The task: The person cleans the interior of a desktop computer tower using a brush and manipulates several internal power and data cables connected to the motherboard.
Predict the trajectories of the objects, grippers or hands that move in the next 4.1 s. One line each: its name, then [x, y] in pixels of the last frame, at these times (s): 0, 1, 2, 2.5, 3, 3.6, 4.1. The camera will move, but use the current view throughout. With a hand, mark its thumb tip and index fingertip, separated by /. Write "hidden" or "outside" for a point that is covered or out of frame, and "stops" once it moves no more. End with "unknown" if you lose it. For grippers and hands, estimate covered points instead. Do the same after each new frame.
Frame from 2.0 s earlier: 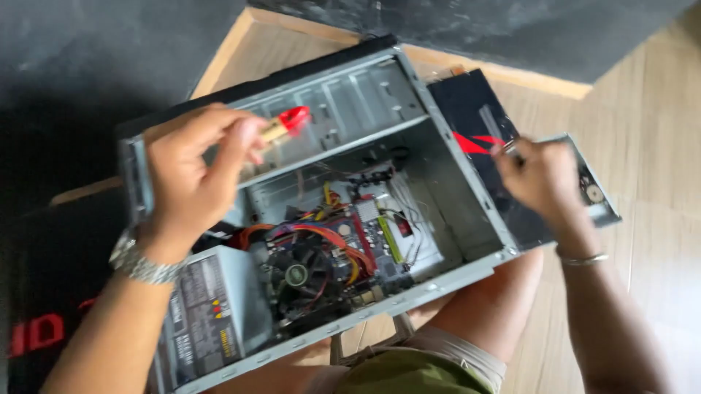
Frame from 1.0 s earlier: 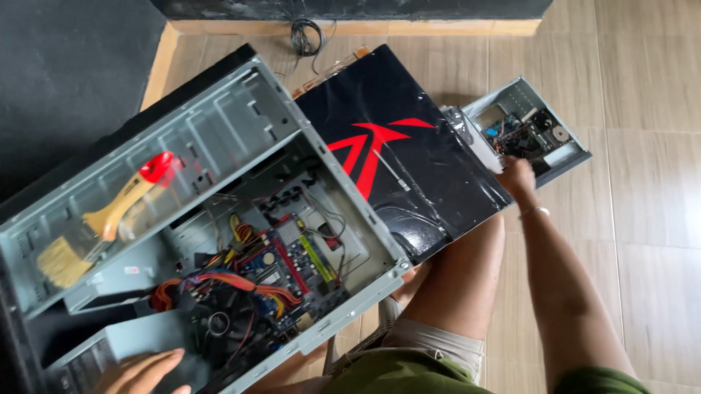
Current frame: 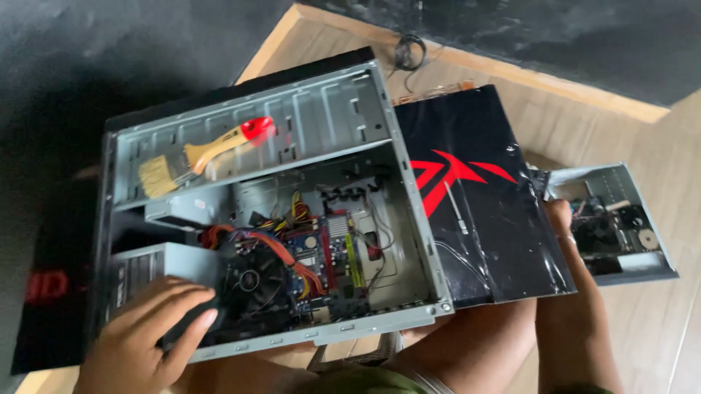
open computer tower case: [268, 208] [245, 227] stops
clear and black pouch of screwdriver bits: [539, 186] [439, 279] [221, 289] [214, 282] [213, 284] [109, 307] [77, 304]
dark screwdriver handle with metal socket: hidden hidden [258, 331] [271, 307] [221, 335] [205, 309] [361, 357]
long silver screwdriver bit: hidden hidden hidden hidden hidden [158, 299] [328, 339]
left hand: [211, 315]/[212, 295] outside/[187, 351] [159, 382]/[171, 328] [200, 360]/[166, 358] [179, 361]/[192, 310] outside/[54, 371] [64, 326]/[79, 326]
right hand: [537, 205]/[543, 212] [383, 285]/[401, 261] [234, 318]/[200, 282] [267, 304]/[225, 281] [185, 353]/[189, 335] [174, 330]/[182, 316] [338, 360]/[339, 331]

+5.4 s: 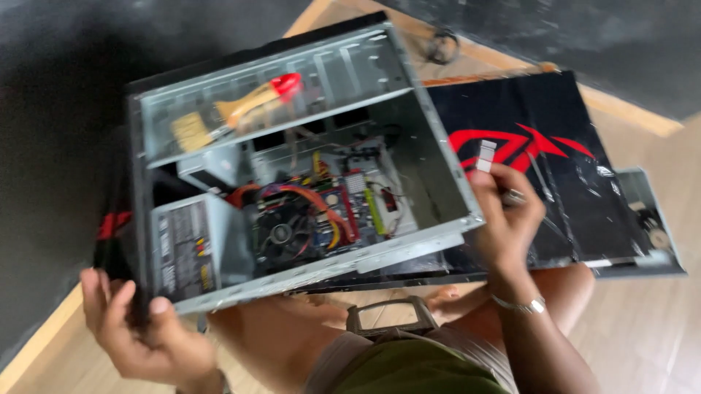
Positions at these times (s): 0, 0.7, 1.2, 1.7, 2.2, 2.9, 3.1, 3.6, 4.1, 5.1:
open computer tower case: [296, 170] [291, 165] [291, 165] [298, 163] [305, 158] [294, 164] stops
dark screwdriver handle with metal socket: [512, 199] [434, 329] [427, 336] [505, 267] [511, 250] [404, 307] [376, 302] [342, 269] [328, 246] [535, 198]
long silver screwdriver bit: [486, 155] [344, 307] [97, 318] [103, 273] [106, 257] [299, 286] [290, 286] [273, 286] [295, 249] hidden
left hand: [150, 308]/[137, 295] [345, 310]/[363, 287] [105, 329]/[140, 292] [105, 282]/[135, 290] [109, 269]/[141, 277] [307, 293]/[302, 279] [273, 302]/[282, 285] [258, 300]/[256, 293] [271, 265]/[268, 258] [243, 120]/[233, 115]
right hand: [483, 177]/[482, 173] [405, 329]/[393, 320] [407, 353]/[398, 340] [478, 251]/[480, 254] [489, 231]/[496, 242] [394, 324]/[379, 305] [368, 318]/[344, 286] [332, 282]/[308, 244] [317, 263]/[298, 223] [554, 177]/[552, 146]

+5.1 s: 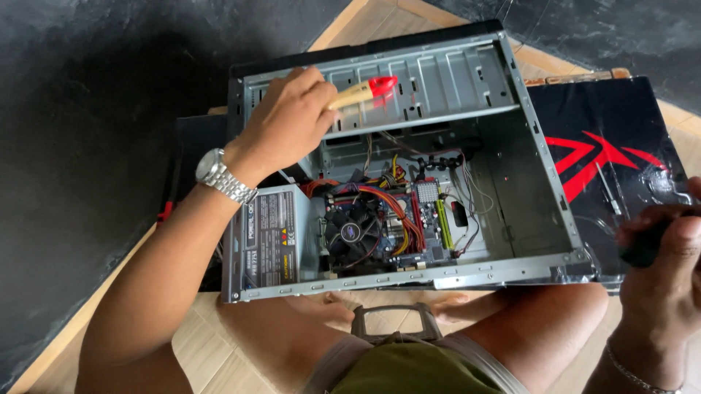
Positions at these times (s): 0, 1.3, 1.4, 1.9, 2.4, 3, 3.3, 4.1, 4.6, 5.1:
paintbrush with red-tipped wooden handle: [334, 102] [200, 215] stops
dark screwdriver handle with metal socket: [652, 241] hidden hidden [675, 182] [635, 191] [598, 200] [583, 203] hidden hidden hidden
left hand: [338, 112]/[329, 105] [315, 228]/[320, 203] [342, 220]/[353, 197] [335, 182]/[333, 195] [338, 190]/[348, 180] [340, 188]/[356, 173] [342, 192]/[352, 183] [354, 195]/[351, 185] [344, 192]/[346, 183] [341, 183]/[339, 182]
right hand: [689, 224]/[682, 186] [581, 255]/[574, 226] [572, 246]/[563, 238] [666, 190]/[673, 174] [553, 213]/[562, 227] [547, 210]/[557, 203] [566, 202]/[582, 189] [384, 194]/[383, 190] [365, 183]/[370, 186] [346, 176]/[349, 175]

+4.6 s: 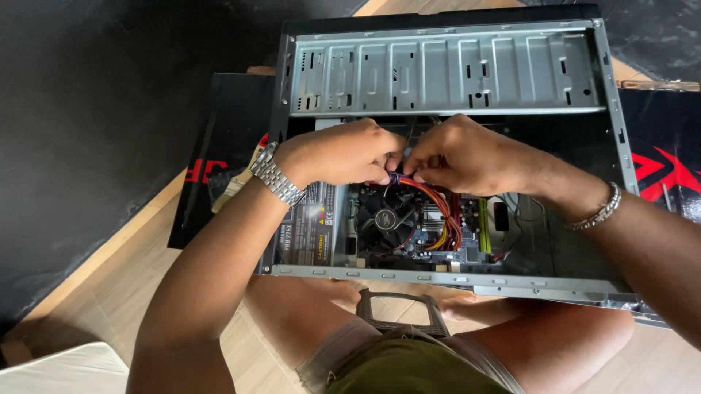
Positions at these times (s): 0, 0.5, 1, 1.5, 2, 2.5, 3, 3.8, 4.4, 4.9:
left hand: [386, 183]/[389, 173] [386, 172]/[383, 171] [389, 166]/[384, 172] [389, 168]/[386, 170] [393, 166]/[383, 175] [374, 159]/[365, 168] [387, 150]/[387, 159] [386, 189]/[380, 182] [394, 175]/[392, 174] [383, 177]/[385, 169]
right hand: [413, 176]/[417, 181] [395, 167]/[398, 166] [387, 174]/[395, 171] [402, 164]/[404, 165] [398, 173]/[403, 174] [405, 178]/[414, 178] [399, 184]/[405, 186] [403, 171]/[403, 176] [404, 169]/[411, 172] [401, 157]/[420, 169]

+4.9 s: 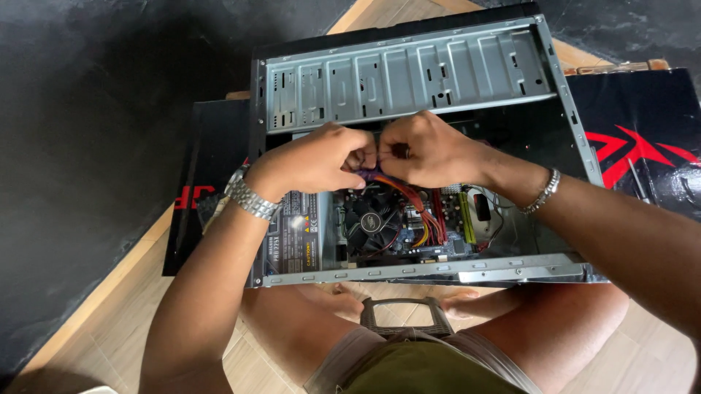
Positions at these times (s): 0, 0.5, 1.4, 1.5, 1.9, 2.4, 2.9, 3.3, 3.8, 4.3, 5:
bundle of multicolored power cables: [386, 180] [374, 179] [387, 183] [383, 182] [380, 180] [382, 183] [376, 184] [376, 179] [371, 181] [386, 183] [367, 184]
left hand: [362, 181]/[363, 173] [379, 184]/[369, 182] [368, 177]/[369, 170] [366, 180]/[366, 170] [367, 182]/[364, 175] [366, 194]/[369, 168] [366, 185]/[364, 154] [366, 179]/[368, 159] [373, 185]/[370, 183] [372, 171]/[369, 168] [361, 155]/[363, 152]
right hand: [377, 160]/[396, 169] [378, 204]/[387, 209] [373, 172]/[378, 171] [373, 166]/[379, 170] [389, 186]/[394, 195] [384, 169]/[387, 173] [372, 180]/[363, 179] [379, 180]/[388, 187] [394, 227]/[385, 229] [383, 157]/[405, 161] [367, 172]/[372, 176]

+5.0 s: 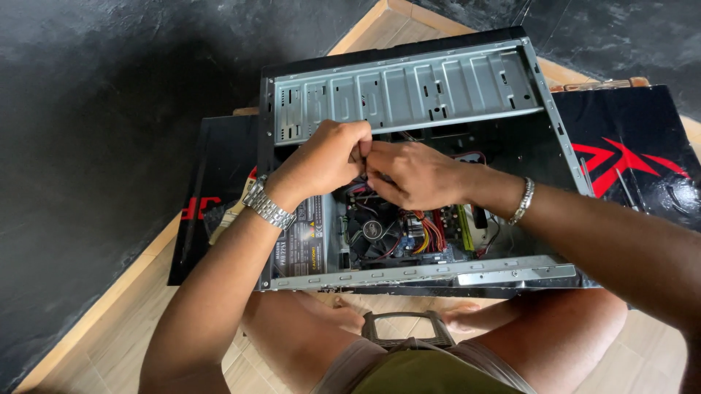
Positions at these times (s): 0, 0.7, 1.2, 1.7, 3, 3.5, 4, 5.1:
bundle of multicolored power cables: [370, 192] [389, 189] [386, 197] [386, 191] [383, 200] [380, 199] [389, 189] [387, 192]
left hand: [365, 164]/[366, 161] [372, 186]/[363, 187] [375, 208]/[370, 192] [370, 198]/[373, 182] [374, 186]/[366, 184] [357, 211]/[365, 184] [358, 180]/[362, 174] [377, 201]/[372, 165]
right hand: [371, 179]/[375, 183] [382, 180]/[386, 176] [404, 211]/[401, 214] [378, 178]/[390, 180] [389, 157]/[383, 149] [399, 173]/[390, 174] [388, 174]/[384, 179] [389, 193]/[388, 184]

